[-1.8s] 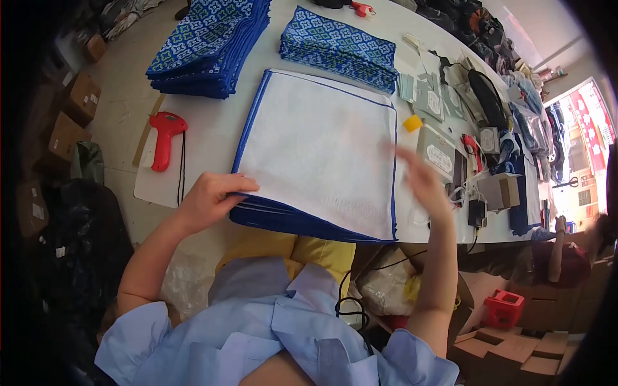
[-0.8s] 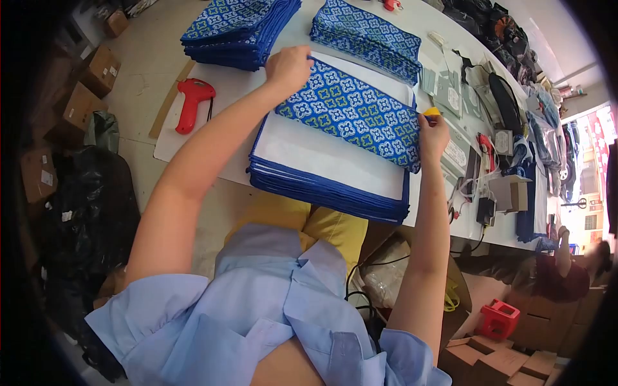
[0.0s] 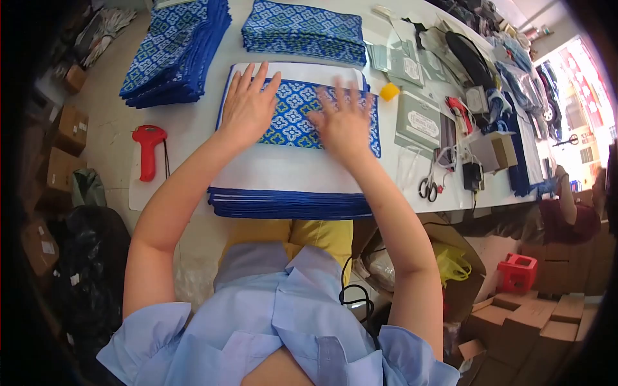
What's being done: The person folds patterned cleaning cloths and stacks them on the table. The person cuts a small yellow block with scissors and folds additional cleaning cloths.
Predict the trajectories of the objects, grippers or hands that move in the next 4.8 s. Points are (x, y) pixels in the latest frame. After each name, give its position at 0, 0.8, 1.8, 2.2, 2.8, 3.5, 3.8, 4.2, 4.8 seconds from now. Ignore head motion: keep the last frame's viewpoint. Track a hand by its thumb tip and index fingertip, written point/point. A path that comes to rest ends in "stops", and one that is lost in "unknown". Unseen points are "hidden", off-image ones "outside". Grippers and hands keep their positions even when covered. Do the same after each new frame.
small yellow block: (389, 92) (396, 73) (388, 84) (386, 89) (385, 100) (381, 100) (387, 99) stops
right hand: (314, 113)/(324, 90) (384, 83)/(392, 73) (384, 89)/(391, 79) (381, 92)/(391, 89) (375, 110)/(383, 93) (370, 98)/(380, 78) (295, 155)/(297, 117) unknown

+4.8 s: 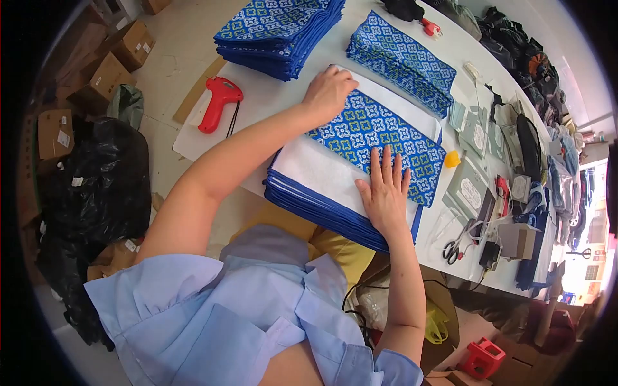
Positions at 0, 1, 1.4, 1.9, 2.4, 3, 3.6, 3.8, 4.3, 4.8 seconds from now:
blue patterned cleaning cloth with white back: (377, 143) (373, 138) (378, 136) (378, 136) (428, 83) (412, 59) stops
small yellow block: (452, 159) (452, 159) (452, 159) (452, 159) (452, 159) (452, 159) (491, 166) (518, 236) (473, 271) (459, 229)
left hand: (349, 90)/(355, 84) (339, 86)/(331, 73) (335, 92)/(326, 82) (344, 83)/(334, 82) (376, 37)/(366, 36) (380, 17)/(375, 11) (397, 168)/(403, 163) (397, 170)/(405, 165) (465, 271)/(481, 257) (459, 211)/(463, 233)

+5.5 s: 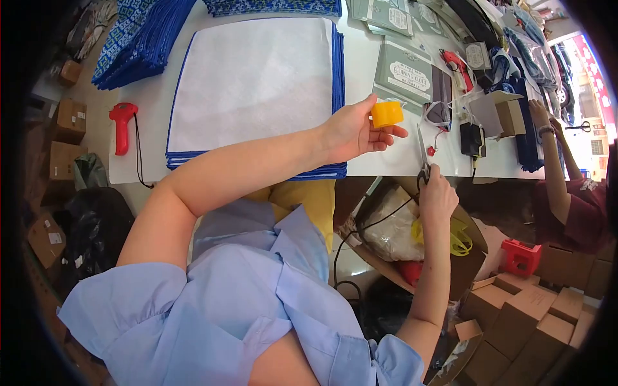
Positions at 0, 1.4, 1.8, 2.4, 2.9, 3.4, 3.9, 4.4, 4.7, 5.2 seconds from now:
small yellow block: (387, 114) (379, 132) (375, 138) (386, 148) (383, 151) (381, 149) (378, 146) (373, 147) (372, 144) (370, 142)
black-handled scissors: (424, 164) (365, 196) (360, 194) (366, 199) (362, 206) (362, 206) (364, 200) (369, 200) (374, 200) (377, 197)
left hand: (376, 94)/(401, 116) (380, 116)/(387, 119) (377, 123)/(378, 132) (379, 146)/(382, 139) (379, 148)/(379, 146) (375, 146)/(377, 144) (372, 143)/(378, 141) (367, 140)/(371, 142) (365, 135)/(366, 139) (364, 132)/(366, 133)
right hand: (432, 181)/(434, 176) (345, 214)/(365, 187) (340, 210)/(362, 182) (348, 215)/(362, 189) (346, 214)/(355, 209) (347, 213)/(354, 217) (347, 207)/(363, 210) (359, 211)/(368, 217) (368, 207)/(378, 214) (360, 208)/(384, 205)

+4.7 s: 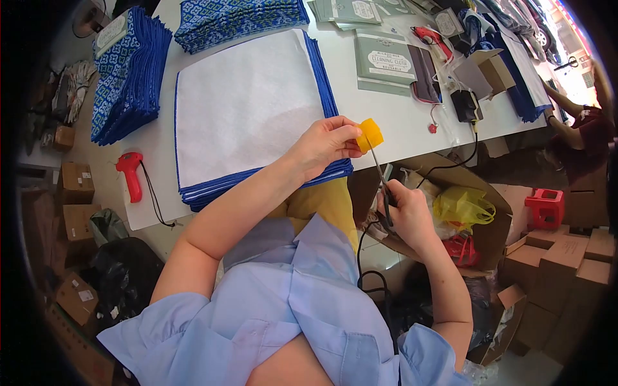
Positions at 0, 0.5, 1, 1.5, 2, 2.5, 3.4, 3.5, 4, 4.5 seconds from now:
small yellow block: (368, 135) (366, 134) (357, 96) (359, 98) (368, 109) (380, 134) (369, 107) (369, 107) (352, 104) (369, 107)
black-handled scissors: (384, 187) (386, 184) (394, 171) (377, 177) (381, 178) (381, 180) (379, 145) (379, 143) (394, 139) (418, 153)
left hand: (359, 129)/(362, 132) (357, 126)/(360, 127) (346, 88)/(350, 90) (348, 90)/(352, 91) (358, 102)/(361, 103) (374, 130)/(378, 129) (361, 109)/(359, 104) (360, 110)/(360, 105) (349, 104)/(353, 95) (362, 94)/(374, 86)
right hand: (380, 196)/(392, 200) (373, 199)/(395, 190) (377, 191)/(393, 177) (360, 201)/(367, 194) (363, 195)/(382, 189) (363, 191)/(384, 192) (365, 152)/(379, 161) (364, 152)/(382, 159) (384, 160)/(405, 149) (405, 168)/(429, 162)

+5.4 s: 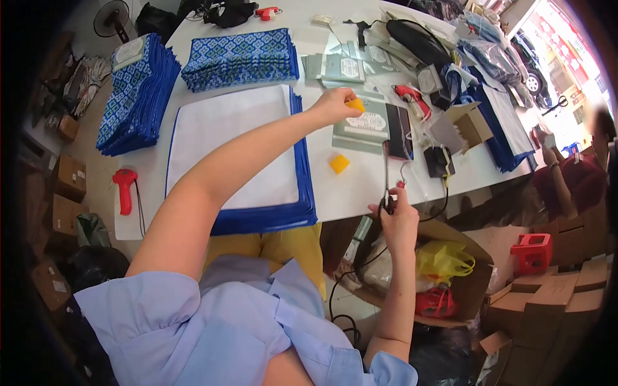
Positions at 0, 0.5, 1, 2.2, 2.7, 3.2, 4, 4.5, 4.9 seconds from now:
blue patterned cleaning cloth with white back: (232, 140) (232, 140) (232, 140) (232, 140) (238, 146) (238, 148) (230, 148) (236, 152) (239, 159)
small yellow block piece: (355, 105) (386, 78) stops
black-handled scissors: (387, 191) (373, 183) (387, 185) stops
left hand: (359, 115)/(355, 104) (386, 79)/(382, 74) (262, 140)/(274, 132) (188, 226)/(189, 208) (174, 211)/(177, 206) (175, 215)/(179, 210) (149, 205)/(151, 194) (162, 200)/(162, 198) (162, 223)/(166, 218)
right hand: (373, 205)/(392, 196) (376, 197)/(385, 182) (339, 170)/(351, 152) (271, 219)/(264, 198) (276, 210)/(268, 197) (284, 215)/(285, 211) (301, 190)/(289, 182) (307, 181)/(304, 180) (318, 207)/(313, 201)

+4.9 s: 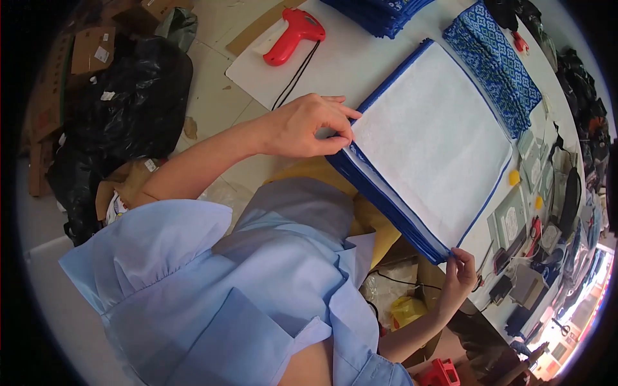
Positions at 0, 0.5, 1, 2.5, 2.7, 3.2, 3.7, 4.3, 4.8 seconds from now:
blue patterned cleaning cloth with white back: (435, 145) (451, 155) (436, 149) (450, 134) (446, 132) (456, 132) (453, 131) (497, 61) (498, 63)
left hand: (338, 138)/(348, 138) (361, 119)/(380, 120) (427, 81)/(427, 77) (446, 56)/(445, 59) (443, 64)/(435, 56) (438, 66)/(430, 57) (430, 72)/(423, 66) (479, 3)/(474, 2) (485, 8)/(484, 1)
right hand: (451, 258)/(454, 251) (485, 285)/(487, 285) (506, 200)/(504, 198) (525, 186)/(517, 189) (514, 172)/(508, 176) (509, 193)/(499, 195) (502, 187)/(498, 195) (543, 104)/(541, 112) (543, 102)/(550, 108)

